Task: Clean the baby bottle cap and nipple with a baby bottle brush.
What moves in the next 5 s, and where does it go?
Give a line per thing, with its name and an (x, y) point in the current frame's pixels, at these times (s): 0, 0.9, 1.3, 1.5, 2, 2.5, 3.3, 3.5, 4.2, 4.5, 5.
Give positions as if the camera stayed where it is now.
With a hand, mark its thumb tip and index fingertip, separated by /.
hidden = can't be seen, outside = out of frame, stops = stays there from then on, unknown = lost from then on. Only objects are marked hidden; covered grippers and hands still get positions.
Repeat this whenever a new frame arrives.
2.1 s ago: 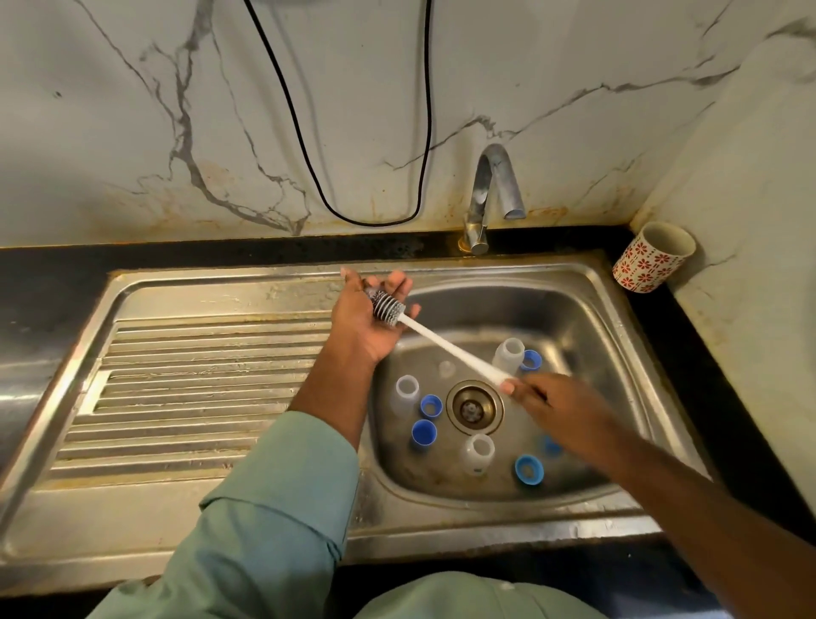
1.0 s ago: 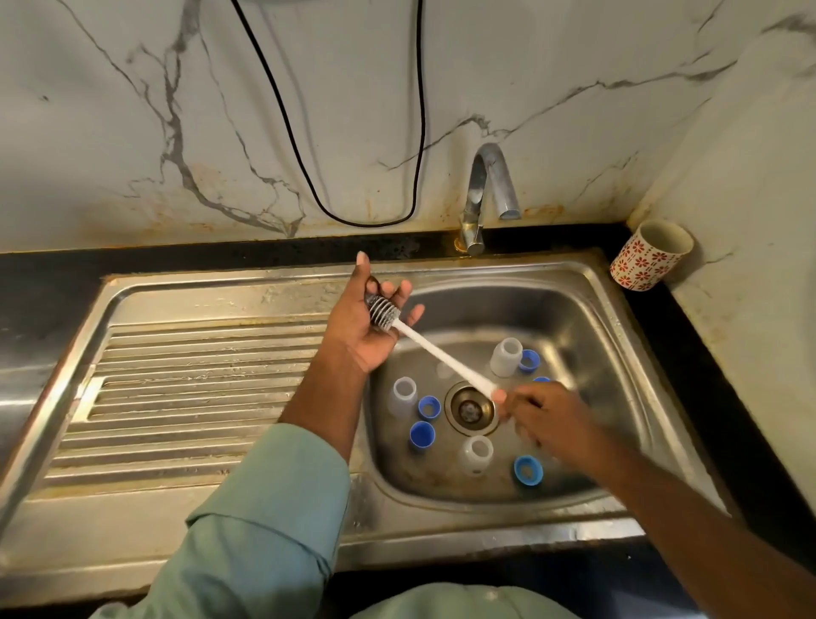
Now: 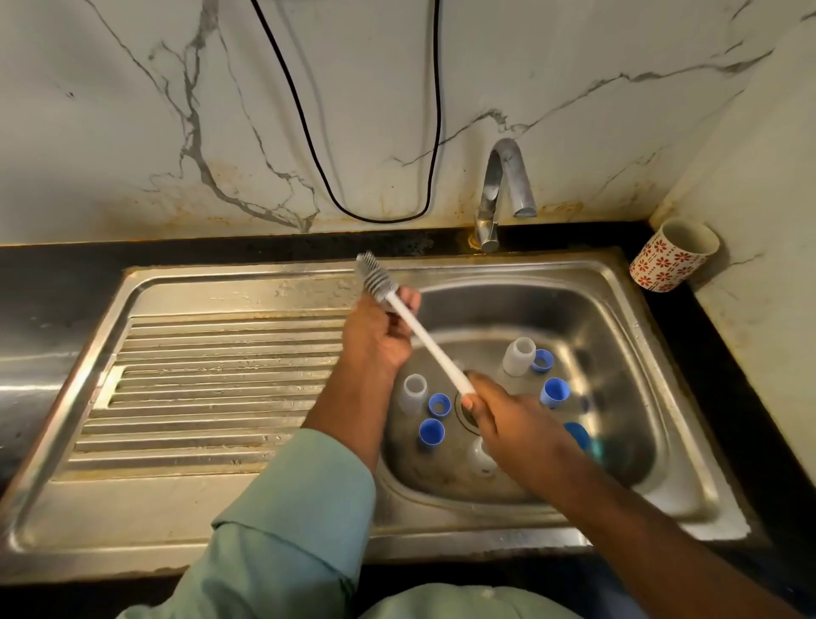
white and grey bottle brush: (453, 374) (459, 374) (452, 377) (453, 372) (456, 375) (447, 361) (469, 379) (459, 371) (455, 381) (465, 369) (473, 378)
left hand: (389, 280)/(395, 285) (371, 278)/(378, 285) (359, 278)/(362, 283) (352, 282)/(359, 278) (349, 269)/(359, 273) (366, 273)/(372, 277) (366, 270)/(402, 275) (369, 262)/(394, 264) (341, 247)/(375, 259) (365, 253)/(395, 269) (351, 242)/(381, 261)
right hand: (466, 391)/(455, 384) (470, 390)/(453, 383) (467, 392)/(453, 396) (470, 389)/(459, 406) (470, 385)/(451, 393) (458, 367)/(439, 381) (479, 388)/(462, 403) (467, 378)/(453, 398) (459, 375)/(441, 398) (469, 365)/(454, 386) (482, 370)/(466, 392)

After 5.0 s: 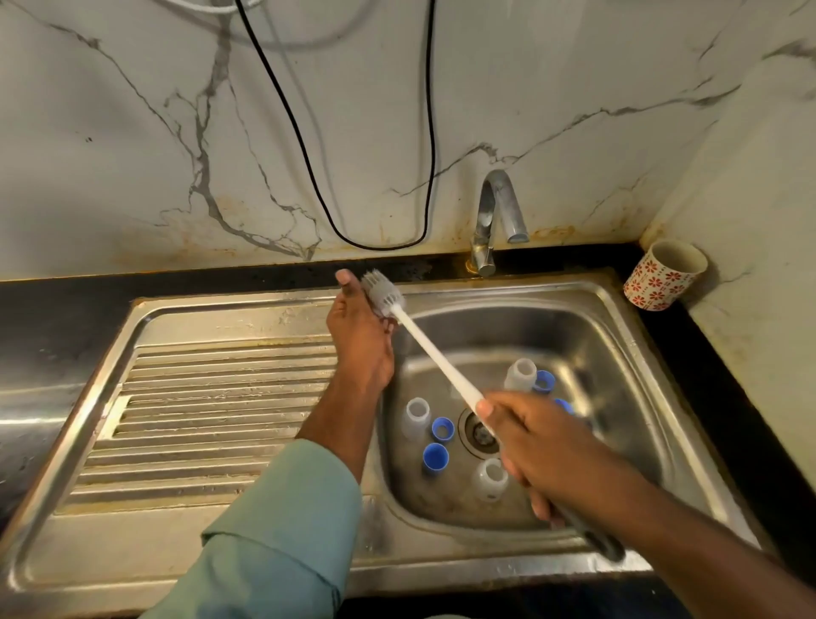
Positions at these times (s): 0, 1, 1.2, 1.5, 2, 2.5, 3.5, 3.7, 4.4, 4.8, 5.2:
white and grey bottle brush: (473, 398) (483, 389) (504, 389) (510, 375) (481, 384) (492, 393) (488, 374) (507, 379) (497, 398) (493, 389) (478, 368)
left hand: (352, 270)/(381, 287) (383, 275)/(406, 292) (378, 278)/(397, 286) (385, 285)/(407, 290) (408, 276)/(416, 290) (387, 285)/(401, 288) (409, 285)/(423, 288) (398, 284)/(410, 287) (375, 277)/(400, 295) (403, 270)/(422, 282) (409, 280)/(436, 278)
right hand: (482, 390)/(467, 412) (490, 382)/(476, 410) (507, 382)/(491, 406) (514, 369)/(497, 382) (484, 378)/(470, 398) (495, 386)/(482, 411) (491, 370)/(476, 392) (510, 373)/(493, 386) (505, 392)/(489, 415) (495, 378)/(480, 404) (484, 367)/(467, 375)

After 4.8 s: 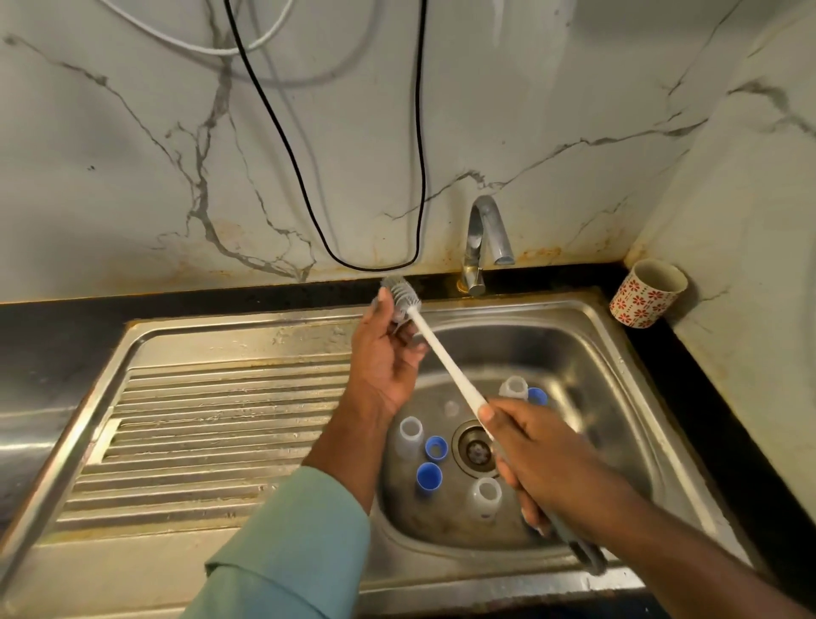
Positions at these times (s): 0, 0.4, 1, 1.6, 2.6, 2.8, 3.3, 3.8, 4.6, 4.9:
white and grey bottle brush: (481, 407) (467, 387) (466, 409) (454, 400) (470, 415) (470, 398) (476, 409) (472, 433) (482, 424) (462, 421)
clear bottle nipple: (400, 322) (402, 314) (389, 314) (392, 322) (384, 330) (404, 332) (404, 327) (379, 326) (375, 317) (375, 325)
left hand: (394, 292)/(413, 304) (400, 301)/(426, 299) (382, 307)/(395, 306) (387, 306)/(400, 309) (375, 320)/(395, 326) (386, 315)/(406, 336) (389, 295)/(413, 333) (375, 326)/(382, 324) (373, 322)/(382, 317) (378, 327)/(383, 321)
right hand: (483, 397)/(469, 422) (472, 385)/(457, 393) (474, 404)/(461, 428) (456, 399)/(445, 420) (473, 412)/(457, 418) (477, 398)/(463, 410) (482, 405)/(466, 420) (480, 433)/(467, 443) (487, 428)/(475, 412) (467, 422)/(453, 432)

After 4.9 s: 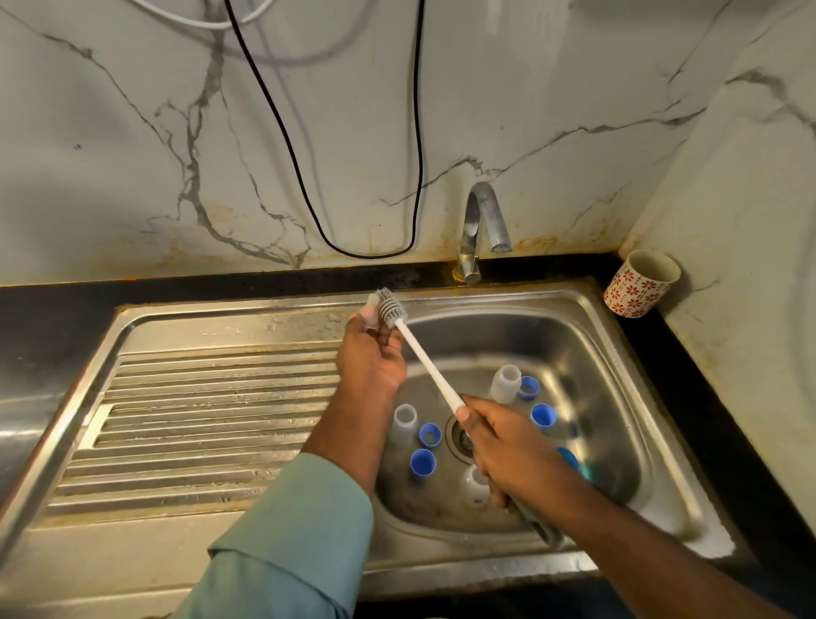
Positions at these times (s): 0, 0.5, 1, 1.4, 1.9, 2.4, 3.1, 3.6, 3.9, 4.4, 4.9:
white and grey bottle brush: (458, 406) (449, 385) (466, 403) (488, 406) (493, 416) (495, 420) (509, 418) (500, 410) (491, 405) (510, 418) (536, 424)
clear bottle nipple: (371, 311) (397, 329) (387, 325) (402, 332) (413, 344) (426, 341) (406, 324) (426, 362) hidden hidden hidden
left hand: (374, 313)/(379, 308) (392, 330)/(401, 326) (383, 326)/(389, 324) (390, 327)/(401, 332) (399, 311)/(419, 349) (422, 333)/(432, 342) (406, 328)/(407, 325) (417, 377)/(421, 362) unknown
right hand: (463, 407)/(449, 417) (454, 381)/(443, 398) (472, 397)/(459, 408) (491, 400)/(474, 402) (497, 409)/(481, 419) (503, 417)/(488, 425) (512, 411)/(499, 414) (503, 410)/(492, 411) (493, 405)/(487, 412) (513, 415)/(501, 413) (538, 425)/(527, 423)

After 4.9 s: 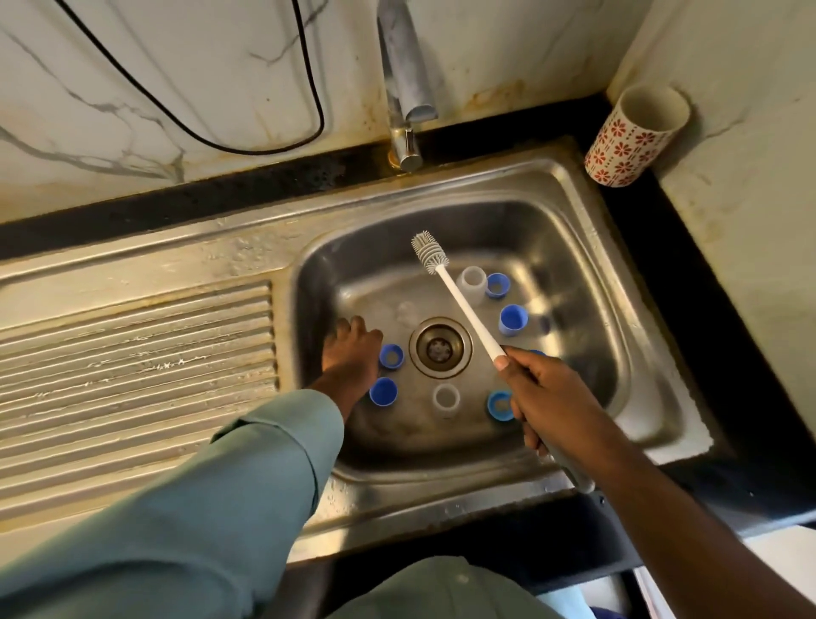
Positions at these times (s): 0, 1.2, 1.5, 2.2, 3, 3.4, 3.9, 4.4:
white and grey bottle brush: (496, 352) (617, 346) (611, 393) (543, 407) (484, 393) (494, 375) (486, 392) (457, 405)
blue bottle cap: (513, 319) (505, 315) (402, 316) (376, 296) (321, 280) (337, 262) (298, 245) (294, 244)
left hand: (366, 363)/(372, 339) (507, 321)/(499, 308) (411, 304)/(411, 306) (383, 288)/(364, 280) (329, 266)/(304, 253) (332, 256)/(318, 240) (311, 238)/(291, 228) (282, 237)/(327, 229)
right hand: (498, 354)/(486, 350) (619, 350)/(600, 338) (621, 398)/(589, 365) (559, 421)/(535, 386) (488, 402)/(472, 377) (497, 382)/(476, 375) (491, 402)/(474, 402) (462, 398)/(469, 444)

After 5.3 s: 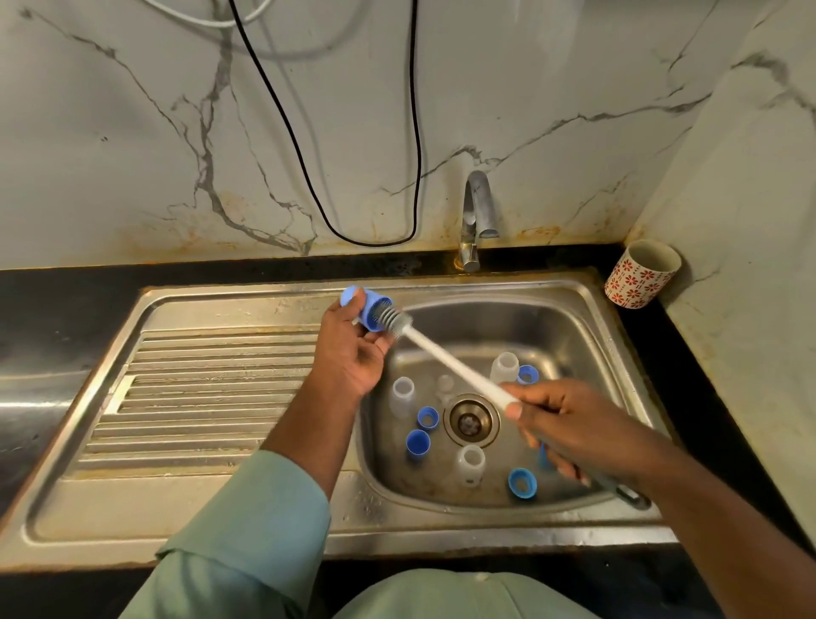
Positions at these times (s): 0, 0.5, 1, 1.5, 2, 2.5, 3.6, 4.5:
white and grey bottle brush: (501, 398) (520, 381) (537, 372) (465, 385) (474, 382) (471, 385) (462, 389) (450, 361)
blue bottle cap: (366, 308) (367, 313) (354, 314) (361, 291) (377, 292) (372, 294) (365, 288) (375, 286)
left hand: (368, 293)/(369, 296) (369, 300)/(368, 301) (361, 302)/(358, 300) (369, 267)/(372, 278) (386, 268)/(380, 282) (367, 269)/(377, 282) (347, 270)/(357, 274) (369, 270)/(364, 282)
right hand: (502, 405)/(482, 384) (511, 396)/(498, 383) (542, 386)/(531, 371) (465, 394)/(453, 399) (475, 386)/(461, 377) (472, 387)/(458, 380) (463, 395)/(452, 409) (452, 368)/(442, 379)

